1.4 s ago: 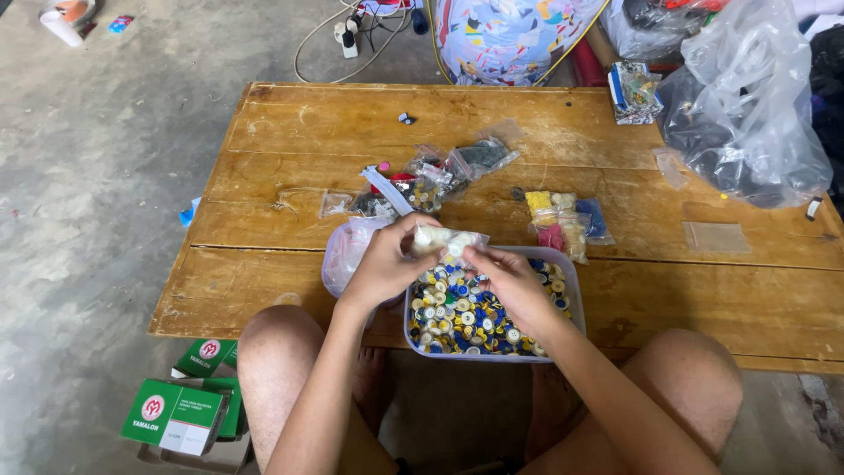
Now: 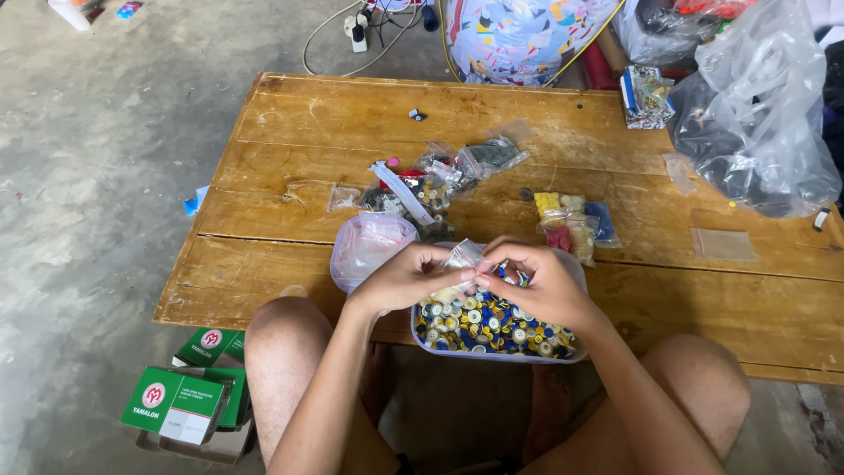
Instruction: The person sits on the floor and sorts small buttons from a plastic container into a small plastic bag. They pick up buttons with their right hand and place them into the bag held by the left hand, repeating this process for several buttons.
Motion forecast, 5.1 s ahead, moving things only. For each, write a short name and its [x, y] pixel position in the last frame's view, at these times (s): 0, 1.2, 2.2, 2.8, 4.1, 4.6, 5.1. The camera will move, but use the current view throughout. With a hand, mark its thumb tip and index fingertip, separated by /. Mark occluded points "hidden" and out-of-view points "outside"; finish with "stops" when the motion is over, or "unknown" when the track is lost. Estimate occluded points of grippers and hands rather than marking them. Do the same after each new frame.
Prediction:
small zip bag of white buttons: [455, 273] [451, 258] [454, 264] [434, 237] [428, 233] [433, 238] [437, 242]
left hand: [473, 279]/[478, 278] [468, 260]/[479, 255] [464, 237]/[476, 244] [406, 202]/[443, 199] [410, 205]/[449, 208] [420, 208]/[454, 215] [425, 210]/[464, 230]
right hand: [483, 281]/[477, 273] [486, 265]/[477, 252] [508, 256]/[505, 241] [467, 292]/[454, 277] [509, 290]/[504, 278] [508, 274]/[499, 258] [515, 268]/[501, 258]

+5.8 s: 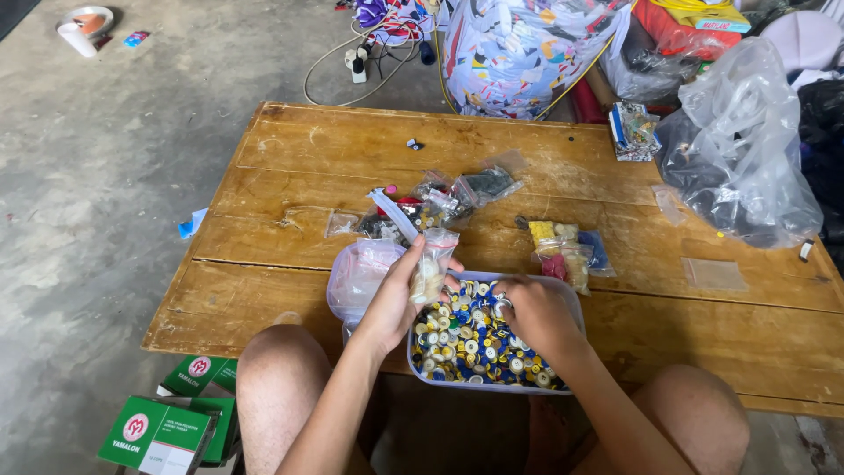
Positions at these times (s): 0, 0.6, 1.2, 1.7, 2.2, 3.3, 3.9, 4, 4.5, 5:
small zip bag of white buttons: [430, 268] [421, 262] [423, 265] [424, 264] [438, 265] [458, 282] [456, 279] [455, 279] [460, 305] [452, 307]
left hand: [420, 237]/[455, 254] [398, 229]/[443, 248] [411, 233]/[444, 254] [407, 234]/[447, 252] [450, 262]/[444, 232] [475, 298]/[476, 266] [472, 294]/[473, 260] [473, 294]/[474, 258] [477, 292]/[472, 275] [465, 277]/[470, 291]
right hand: [503, 310]/[497, 297] [483, 299]/[470, 289] [473, 307]/[472, 305] [460, 301]/[454, 293] [467, 286]/[462, 286] [493, 273]/[485, 257] [494, 276]/[484, 262] [494, 274]/[485, 261] [491, 273]/[481, 274] [475, 308]/[470, 303]

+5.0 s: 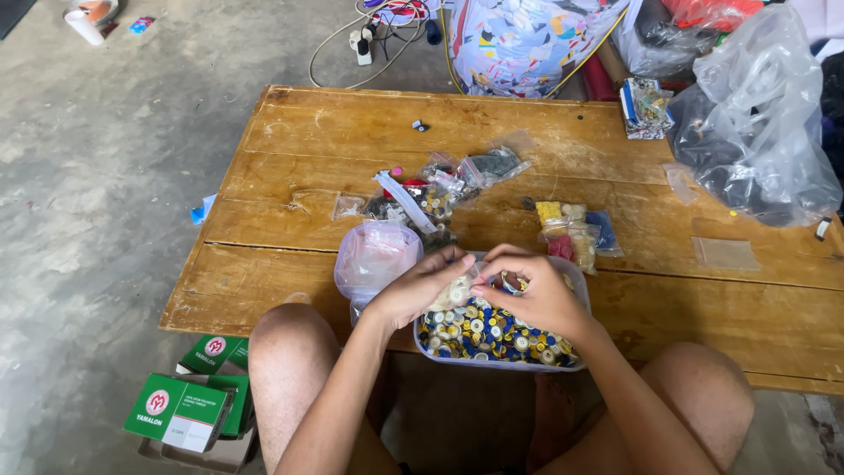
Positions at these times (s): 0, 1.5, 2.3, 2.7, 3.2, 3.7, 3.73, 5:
small zip bag of white buttons: [456, 286] [465, 276] [425, 232] [426, 233] [424, 233] [419, 233] [419, 233] [461, 259]
left hand: [470, 257]/[474, 271] [487, 277]/[494, 275] [405, 210]/[446, 221] [412, 211]/[447, 214] [413, 216]/[430, 200] [405, 212]/[430, 200] [407, 214]/[430, 200] [482, 278]/[478, 242]
right hand: [478, 286]/[474, 282] [483, 260]/[476, 253] [463, 305]/[456, 297] [480, 276]/[475, 274] [463, 298]/[452, 286] [454, 290]/[444, 275] [454, 292]/[445, 277] [492, 259]/[494, 246]

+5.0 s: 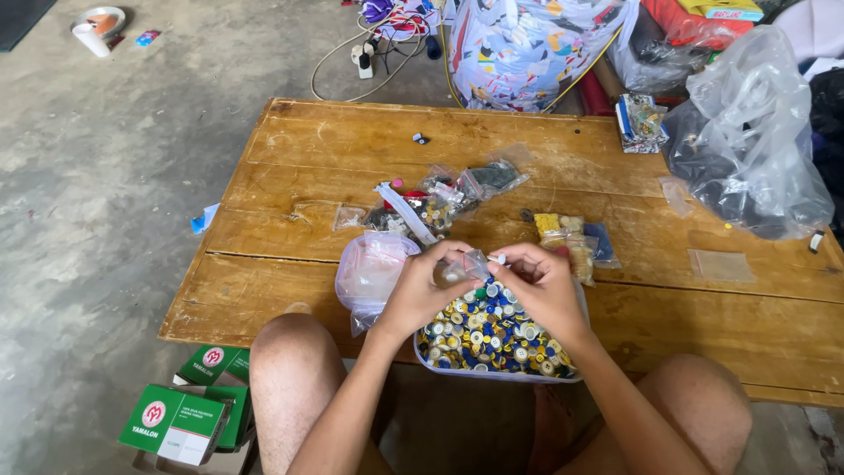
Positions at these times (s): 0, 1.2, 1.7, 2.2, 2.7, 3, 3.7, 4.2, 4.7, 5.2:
small zip bag of white buttons: [462, 269] [429, 261] [392, 254] [413, 251] [420, 249] [417, 251] [429, 257] [464, 287] [463, 288] [477, 271]
round white button: hidden hidden hidden hidden hidden [500, 289] [497, 284] [511, 259] hidden hidden
left hand: [482, 288]/[478, 253] [423, 227]/[446, 224] [373, 223]/[411, 218] [403, 226]/[418, 224] [410, 226]/[419, 221] [405, 225]/[417, 223] [411, 226]/[439, 231] [471, 265]/[484, 254] [472, 265]/[485, 272] [476, 286]/[473, 268]
right hand: [491, 270]/[493, 257] [509, 291]/[507, 281] [514, 305]/[511, 285] [499, 300]/[498, 295] [511, 287]/[506, 282] [503, 293]/[503, 285] [504, 286]/[492, 275] [513, 264]/[516, 244] [490, 285]/[485, 268] [501, 274]/[503, 269]

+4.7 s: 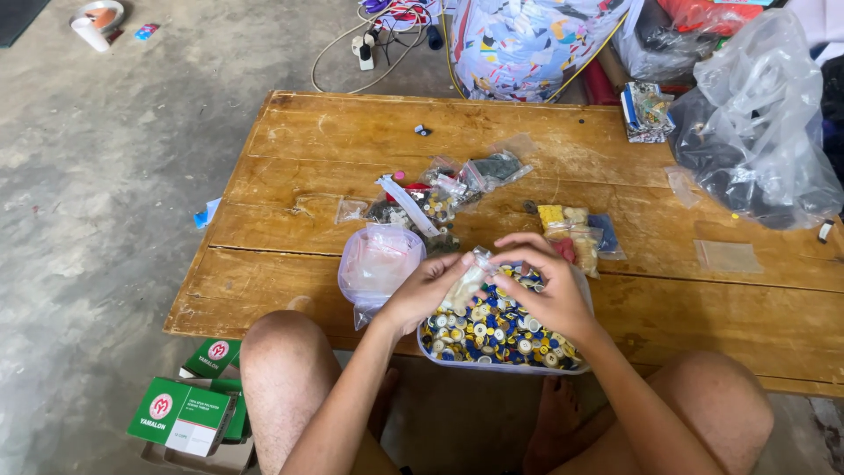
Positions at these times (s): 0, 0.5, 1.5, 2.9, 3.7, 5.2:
small zip bag of white buttons: [467, 281] [481, 264] [439, 244] [441, 251] [444, 244] [474, 289]
left hand: [476, 257]/[489, 265] [480, 279]/[477, 261] [441, 237]/[453, 231] [454, 243]/[461, 242] [459, 253]/[459, 229] [495, 263]/[502, 265]
right hand: [494, 277]/[489, 261] [505, 267]/[507, 262] [524, 332]/[523, 314] [513, 285]/[516, 285] [504, 295]/[506, 289] [502, 264]/[495, 264]

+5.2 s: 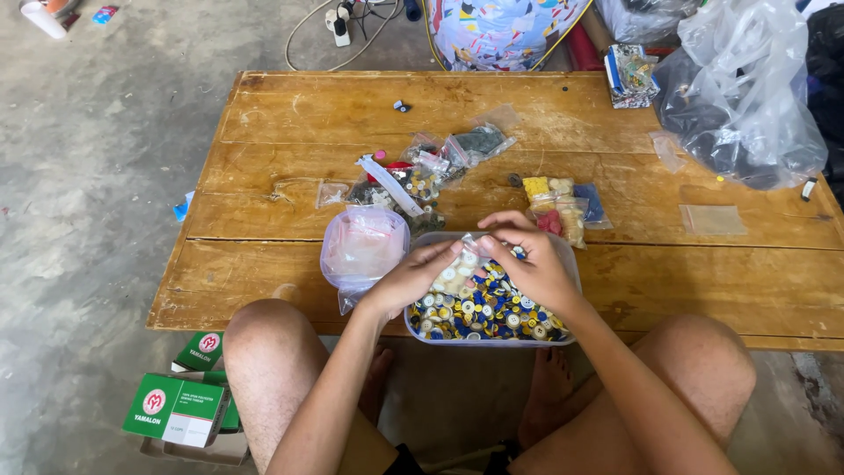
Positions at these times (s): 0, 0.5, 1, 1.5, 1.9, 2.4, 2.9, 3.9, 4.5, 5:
small zip bag of white buttons: [456, 267] [454, 264] [460, 266] [462, 251] [470, 243] [550, 197] [599, 236] stops
empty clear zip bag: hidden hidden hidden hidden hidden hidden hidden hidden [412, 203] [465, 217]
left hand: [474, 239]/[483, 241] [457, 229]/[468, 231] [466, 245]/[479, 234] [455, 233]/[464, 224] [464, 226]/[466, 220] [461, 233]/[465, 221] [480, 271]/[482, 261] [397, 249]/[396, 246] [380, 204]/[388, 200] [437, 220]/[437, 202]
right hand: [482, 240]/[476, 240] [474, 261]/[472, 245] [475, 257]/[473, 243] [487, 241]/[487, 236] [497, 233]/[493, 229] [574, 193]/[575, 192] [599, 198]/[599, 201] [511, 257]/[513, 252] [490, 248]/[484, 244] [489, 227]/[484, 231]

